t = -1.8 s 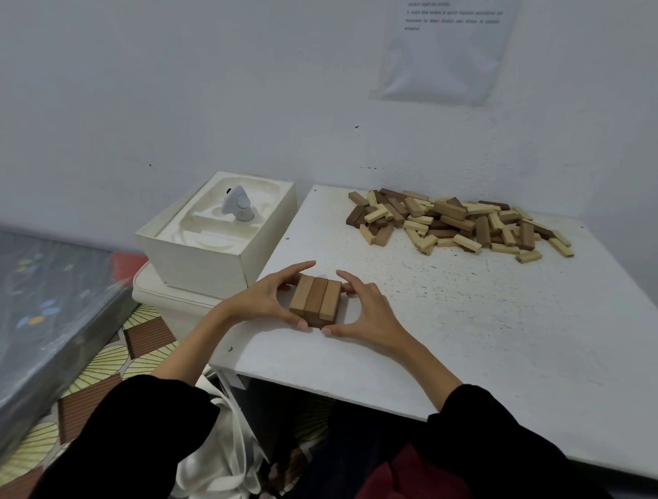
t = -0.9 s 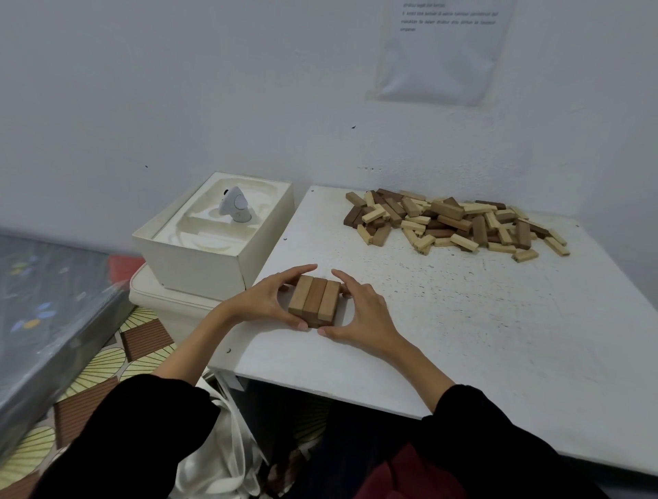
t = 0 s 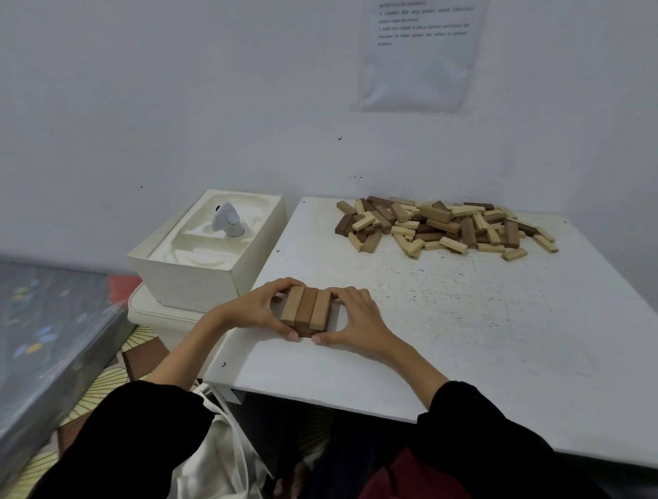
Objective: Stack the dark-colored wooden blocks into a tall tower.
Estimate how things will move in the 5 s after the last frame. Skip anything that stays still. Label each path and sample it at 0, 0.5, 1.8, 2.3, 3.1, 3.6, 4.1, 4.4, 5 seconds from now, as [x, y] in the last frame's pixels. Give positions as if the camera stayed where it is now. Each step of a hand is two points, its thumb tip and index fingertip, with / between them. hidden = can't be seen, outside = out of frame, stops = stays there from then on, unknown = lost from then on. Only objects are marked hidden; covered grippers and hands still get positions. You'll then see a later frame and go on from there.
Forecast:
brown wooden block: hidden hidden hidden hidden [448, 225] [441, 257] [417, 308] [420, 306] [421, 294]
brown wooden block: hidden hidden hidden hidden [454, 222] [456, 247] [434, 305] [437, 307] [431, 304]
tan wooden block: hidden hidden hidden hidden [472, 232] [481, 249] [467, 307] [459, 314] [447, 318]
left hand: [299, 340]/[308, 295] [301, 331]/[308, 293] [414, 272]/[418, 261] [416, 251]/[400, 242] [443, 223]/[455, 218] [455, 248]/[459, 237] [438, 302]/[434, 284] [438, 300]/[435, 274] [430, 302]/[428, 275]
right hand: [309, 338]/[321, 290] [308, 327]/[317, 286] [449, 295]/[452, 270] [476, 275]/[477, 262] [474, 243]/[468, 230] [486, 260]/[479, 250] [477, 303]/[479, 279] [474, 303]/[464, 287] [457, 301]/[451, 290]

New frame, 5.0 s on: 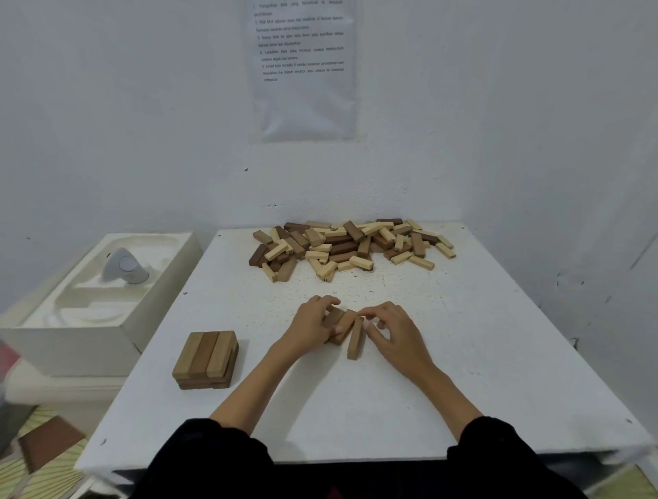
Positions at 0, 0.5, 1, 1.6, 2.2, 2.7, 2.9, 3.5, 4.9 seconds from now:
tan wooden block: [356, 339] [349, 350] [342, 336] [336, 338] stops
left hand: [341, 325]/[339, 297] [314, 306]/[328, 300] [341, 346]/[337, 299] [331, 340]/[305, 301] [335, 347]/[310, 301] [338, 349]/[315, 285] [337, 351]/[320, 290] [333, 349]/[313, 303] [334, 359]/[313, 306]
right hand: [363, 321]/[357, 310] [355, 352]/[359, 337] [348, 334]/[357, 324] [349, 348]/[359, 306] [345, 348]/[355, 305] [343, 351]/[346, 310] [346, 350]/[348, 309] [335, 361]/[359, 307] [330, 362]/[360, 313]

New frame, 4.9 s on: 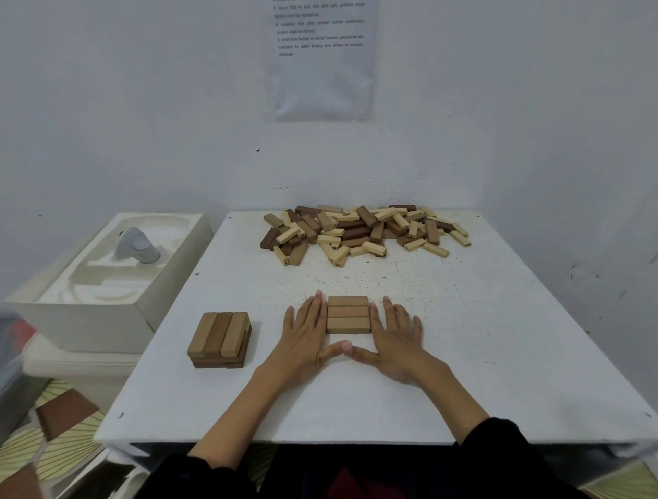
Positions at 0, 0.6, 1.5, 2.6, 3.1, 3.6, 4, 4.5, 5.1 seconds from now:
brown wooden block: [347, 300] [348, 300] [349, 302] [262, 290] [225, 309] stops
brown wooden block: [349, 312] [348, 312] [350, 312] [259, 302] [220, 322] stops
tan wooden block: [349, 324] [349, 324] [350, 325] [255, 317] [215, 337] stops
left hand: [348, 344]/[325, 291] [349, 338]/[325, 273] [345, 334]/[338, 296] [244, 332]/[249, 284] [197, 355]/[210, 306] [198, 355]/[214, 309] [203, 363]/[214, 282] [208, 360]/[218, 287] [199, 364]/[215, 306]
right hand: [342, 347]/[373, 299] [352, 333]/[360, 287] [357, 333]/[360, 294] [265, 330]/[274, 283] [215, 354]/[234, 303] [222, 351]/[237, 303] [225, 360]/[240, 296] [221, 362]/[243, 304] [221, 357]/[239, 302]

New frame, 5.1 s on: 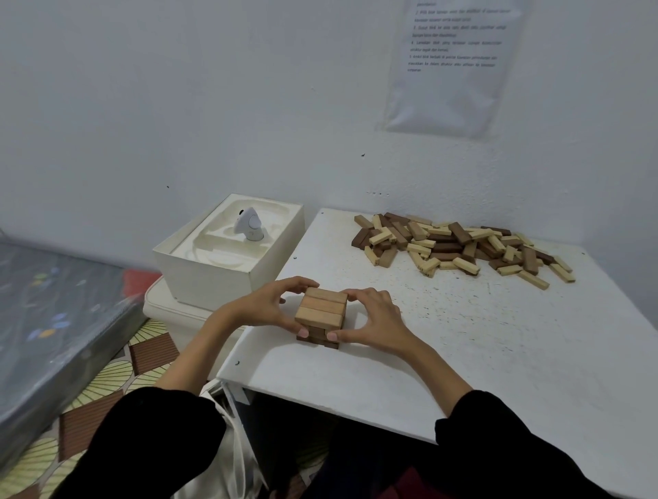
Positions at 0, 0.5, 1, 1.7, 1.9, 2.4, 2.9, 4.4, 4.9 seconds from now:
medium brown wooden block: hidden hidden hidden hidden hidden hidden hidden [507, 274] [494, 308]
left hand: [309, 334]/[320, 288] [311, 332]/[318, 295] [306, 347]/[316, 298] [309, 344]/[316, 302] [310, 343]/[315, 301] [297, 332]/[308, 285] [416, 261]/[415, 243] [437, 253]/[445, 247] [452, 261]/[453, 253]
right hand: [327, 334]/[339, 290] [326, 334]/[340, 291] [331, 347]/[344, 297] [328, 346]/[340, 307] [329, 346]/[341, 306] [335, 352]/[348, 295] [440, 300]/[448, 261] [509, 280]/[515, 271] [492, 323]/[500, 311]

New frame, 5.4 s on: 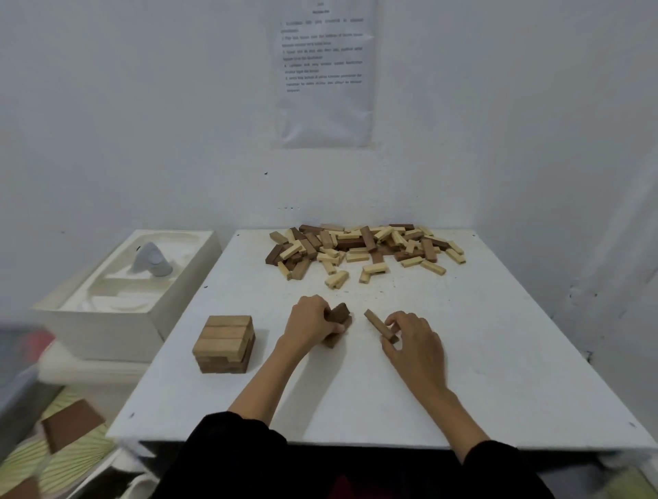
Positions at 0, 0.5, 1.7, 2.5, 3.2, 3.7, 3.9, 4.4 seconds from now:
dark brown wooden block: [336, 315] [323, 329] [333, 332] [329, 307] [216, 319] [212, 325] stops
reddish-brown wooden block: [338, 331] [338, 331] [346, 333] [343, 309] [228, 319] [225, 326] stops
medium brown wooden block: [380, 325] [360, 333] [363, 331] [361, 306] [260, 313] [259, 319] stops
left hand: [342, 323]/[327, 322] [315, 324]/[312, 337] [342, 356]/[341, 314] [335, 332]/[336, 290] [212, 345]/[230, 302] [208, 352]/[227, 309] stops
right hand: [383, 342]/[387, 329] [349, 350]/[358, 325] [352, 353]/[350, 311] [343, 334]/[345, 292] [226, 340]/[237, 296] [220, 346]/[234, 303] stops

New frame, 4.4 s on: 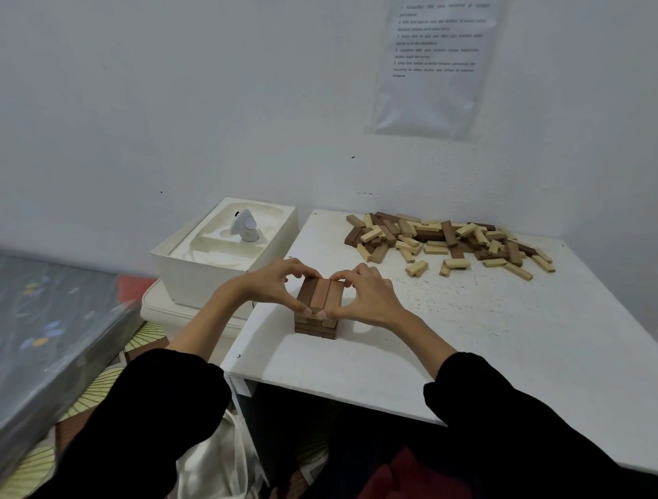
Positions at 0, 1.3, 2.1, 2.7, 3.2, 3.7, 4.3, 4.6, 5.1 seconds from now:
dark brown wooden block: hidden hidden [458, 253] [458, 253] [478, 263] [492, 273] [495, 274] [493, 274] [484, 295]
dark brown wooden block: [449, 233] [449, 233] [449, 233] [449, 233] [443, 232] hidden hidden hidden [450, 281]
reddish-brown wooden block: hidden hidden hidden hidden [474, 237] [474, 237] [480, 235] [483, 235] [458, 282]
left hand: [311, 313]/[322, 279] [312, 316]/[323, 282] [402, 248]/[404, 244] [438, 247]/[453, 229] [443, 241]/[441, 237] [470, 239]/[479, 223] [479, 243]/[479, 234] [488, 241]/[487, 233] [454, 281]/[463, 279]
right hand: [318, 310]/[329, 273] [320, 317]/[331, 279] [444, 285]/[448, 259] [480, 263]/[468, 247] [467, 266]/[482, 266] [497, 282]/[495, 269] [499, 281]/[499, 269] [499, 285]/[497, 271] [486, 321]/[490, 303]

